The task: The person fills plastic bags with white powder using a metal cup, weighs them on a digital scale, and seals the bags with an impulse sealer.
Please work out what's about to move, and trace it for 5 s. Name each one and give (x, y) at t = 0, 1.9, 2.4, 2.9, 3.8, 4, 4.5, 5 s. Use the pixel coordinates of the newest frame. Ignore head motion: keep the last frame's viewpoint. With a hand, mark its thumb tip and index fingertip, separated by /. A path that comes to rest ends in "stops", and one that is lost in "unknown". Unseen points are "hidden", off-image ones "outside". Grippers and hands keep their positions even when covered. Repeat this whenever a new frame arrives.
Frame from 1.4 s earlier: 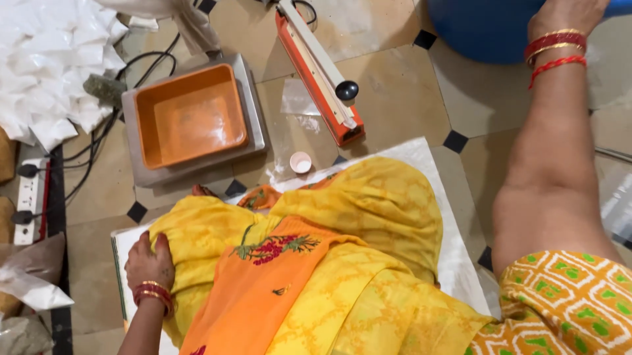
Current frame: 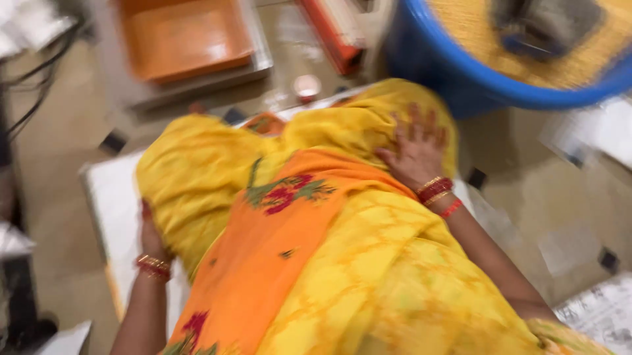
stack of white plastic bags: hidden outside outside outside (120, 224) (123, 227) (114, 242) (132, 241)
left hand: (139, 204)/(157, 193) outside outside outside (162, 264)/(158, 275) (152, 274)/(150, 281) (135, 188)/(130, 166) (126, 191)/(128, 190)

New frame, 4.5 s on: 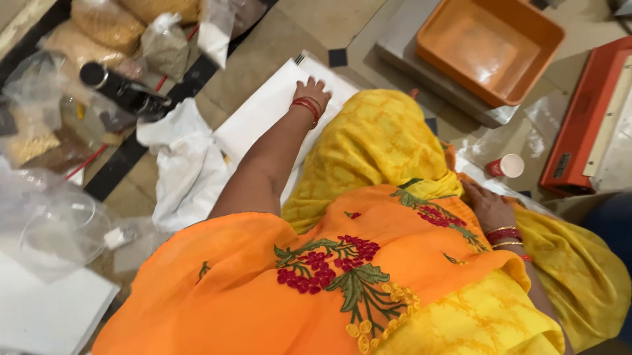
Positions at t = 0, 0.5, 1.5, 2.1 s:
stack of white plastic bags: (269, 123) (276, 134) (267, 133) (263, 144)
left hand: (317, 105)/(330, 88) (309, 100)/(309, 101) (302, 95)/(309, 93) (287, 120)/(292, 116)

